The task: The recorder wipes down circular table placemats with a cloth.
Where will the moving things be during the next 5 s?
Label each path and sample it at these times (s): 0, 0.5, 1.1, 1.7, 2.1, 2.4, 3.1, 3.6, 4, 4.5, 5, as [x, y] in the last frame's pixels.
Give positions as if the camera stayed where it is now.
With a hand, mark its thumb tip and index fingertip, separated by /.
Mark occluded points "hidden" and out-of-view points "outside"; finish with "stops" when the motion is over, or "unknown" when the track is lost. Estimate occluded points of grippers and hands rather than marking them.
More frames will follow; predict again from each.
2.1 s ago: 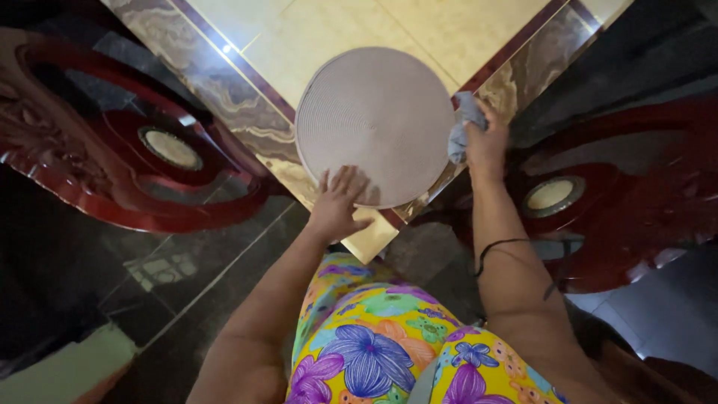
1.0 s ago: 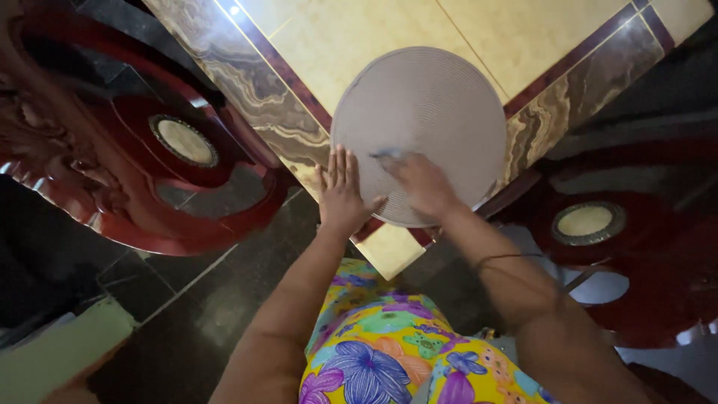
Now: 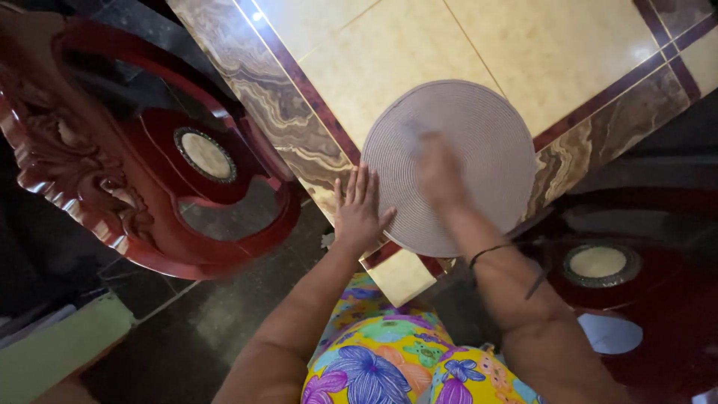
blue-grey cloth: [415, 135] [450, 86] [367, 141] [389, 147] [386, 170] [420, 143] [451, 108] [441, 100] [464, 92] [496, 126] [426, 140]
round taupe woven placemat: [448, 168] [446, 160] [449, 169] [447, 163] [435, 175] [435, 182] [440, 178] [440, 178] [441, 181] [439, 177] [439, 216]
left hand: [394, 210]/[370, 170] [395, 208]/[370, 167] [396, 210]/[372, 168] [395, 207]/[368, 167] [411, 262]/[403, 231] [379, 216]/[356, 177] [389, 221]/[358, 175] [389, 223]/[361, 178] [388, 222]/[359, 175] [391, 221]/[359, 176] [384, 238]/[380, 204]
right hand: [422, 154]/[423, 138] [439, 111]/[438, 110] [386, 151]/[383, 142] [398, 166]/[386, 149] [402, 180]/[392, 162] [430, 161]/[427, 154] [443, 131]/[446, 124] [431, 122]/[437, 118] [446, 110]/[450, 98] [496, 144]/[502, 123] [439, 155]/[430, 140]

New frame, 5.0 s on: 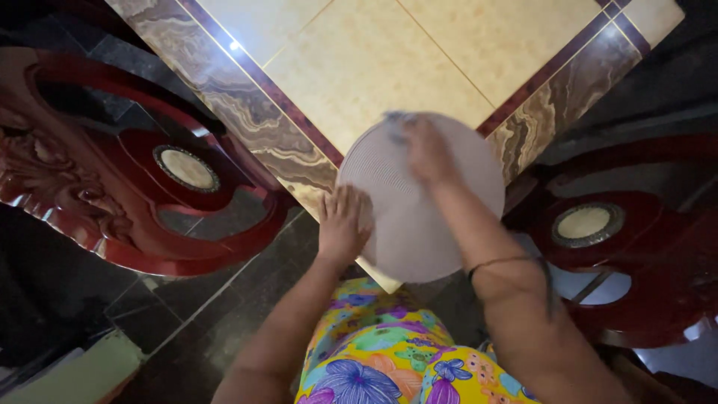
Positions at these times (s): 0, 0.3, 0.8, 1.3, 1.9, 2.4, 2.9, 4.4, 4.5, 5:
blue-grey cloth: [396, 125] [408, 129] [387, 118] [387, 163] [445, 166] [406, 206] [469, 179] [440, 154] [493, 133] [490, 112]
round taupe woven placemat: [420, 196] [425, 187] [422, 177] [417, 167] [418, 169] [415, 159] [407, 159] [443, 146] [449, 151] [449, 144]
left hand: [370, 226]/[361, 193] [383, 217]/[355, 167] [384, 207]/[352, 162] [382, 203]/[348, 159] [383, 202]/[346, 161] [383, 196]/[345, 157] [345, 166]/[305, 148] [400, 212]/[375, 168] [404, 212]/[380, 167] [406, 209]/[382, 165]
right hand: [410, 137]/[400, 124] [413, 149]/[416, 142] [397, 130]/[390, 123] [402, 183]/[390, 174] [455, 180]/[454, 170] [419, 220]/[406, 201] [469, 192]/[472, 169] [456, 163]/[455, 158] [493, 151]/[495, 135] [482, 130]/[485, 131]

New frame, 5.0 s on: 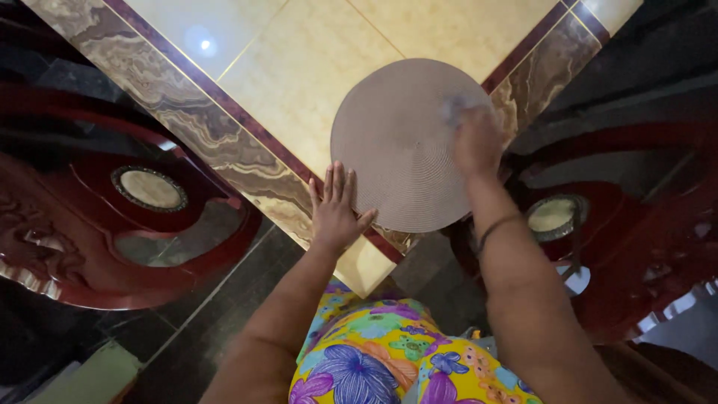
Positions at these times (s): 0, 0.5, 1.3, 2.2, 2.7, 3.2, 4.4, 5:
blue-grey cloth: [452, 110] [434, 92] [333, 133] [463, 117] [460, 131] [472, 120] [431, 137] [402, 156]
right hand: [446, 128]/[449, 129] [425, 103]/[441, 105] [349, 139]/[336, 125] [453, 141]/[454, 125] [461, 148]/[461, 130] [474, 134]/[478, 115] [433, 152]/[434, 135] [409, 178]/[403, 158]

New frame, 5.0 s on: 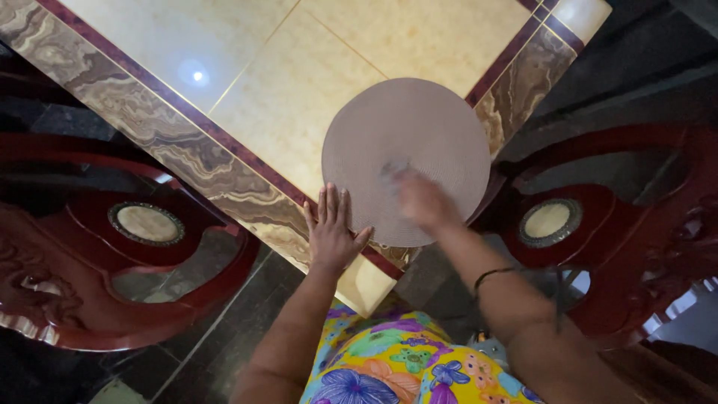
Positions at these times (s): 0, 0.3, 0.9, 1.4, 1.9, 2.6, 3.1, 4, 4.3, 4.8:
blue-grey cloth: [394, 172] [433, 116] [444, 123] [440, 165] [385, 214] [470, 262] [523, 338] outside outside outside
left hand: [371, 229]/[343, 189] [370, 227]/[343, 188] [371, 228]/[343, 188] [371, 228]/[343, 188] [370, 229]/[342, 189] [373, 253]/[360, 210] [417, 275]/[418, 236] outside outside outside
right hand: [402, 193]/[395, 174] [429, 140]/[431, 116] [434, 144]/[438, 126] [442, 181]/[440, 164] [390, 240]/[380, 216] [472, 264]/[483, 233] [524, 342]/[543, 310] outside outside outside

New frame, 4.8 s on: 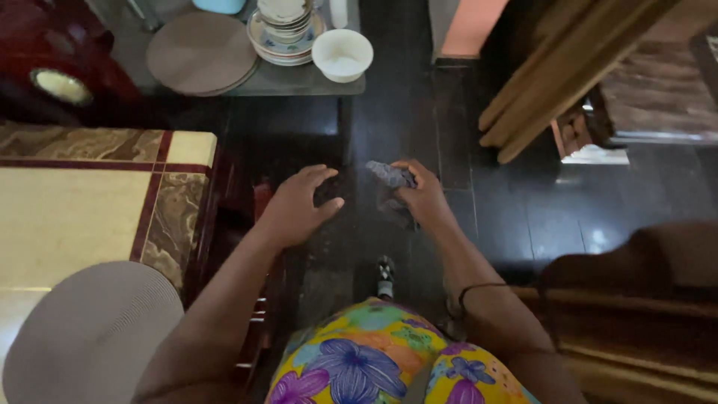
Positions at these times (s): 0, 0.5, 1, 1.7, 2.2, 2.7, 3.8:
blue-grey cloth: [390, 182] [339, 117] [266, 96] [242, 81] [247, 79] [249, 82] [228, 52]
round taupe woven placemat: [201, 53] [201, 53] [201, 53] [201, 53] [201, 53] [202, 51] outside
left hand: [337, 203]/[328, 171] [315, 143]/[296, 120] [266, 125]/[248, 113] [238, 112]/[223, 118] [215, 94]/[199, 112] [206, 93]/[204, 108] [152, 6]/[144, 1]
right hand: [397, 191]/[391, 169] [348, 119]/[333, 101] [271, 91]/[252, 81] [238, 73]/[228, 68] [245, 74]/[238, 67] [248, 79]/[240, 71] [228, 44]/[216, 37]

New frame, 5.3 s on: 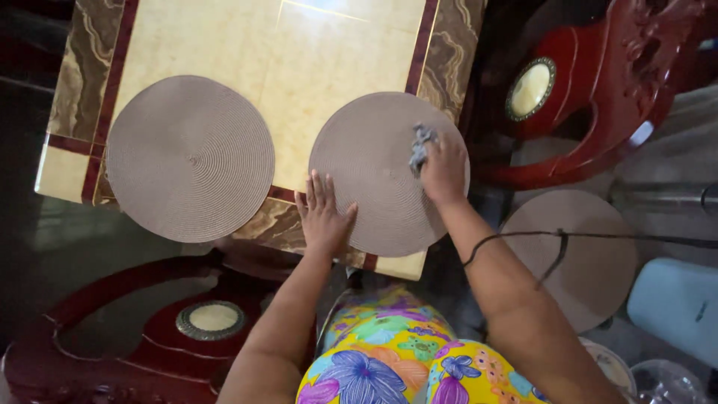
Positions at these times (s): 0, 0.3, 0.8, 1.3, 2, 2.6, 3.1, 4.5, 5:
blue-grey cloth: [421, 147] [366, 143] [412, 115] [393, 113] [383, 103] [354, 143] [357, 148] [351, 165] [377, 103]
round taupe woven placemat: [388, 174] [397, 171] [415, 171] [416, 169] [411, 166] [411, 164] [411, 165] [399, 155] [397, 153]
left hand: [354, 207]/[324, 177] [366, 216]/[338, 193] [367, 193]/[342, 156] [372, 196]/[342, 159] [372, 194]/[340, 157] [372, 194]/[339, 158] [371, 193]/[339, 156] [364, 203]/[330, 169] [364, 203]/[331, 166]
right hand: [424, 163]/[424, 146] [378, 159]/[367, 147] [420, 130]/[416, 115] [399, 122]/[394, 106] [382, 119]/[372, 112] [358, 160]/[348, 155] [376, 158]/[366, 155] [360, 188]/[349, 164] [380, 112]/[377, 100]

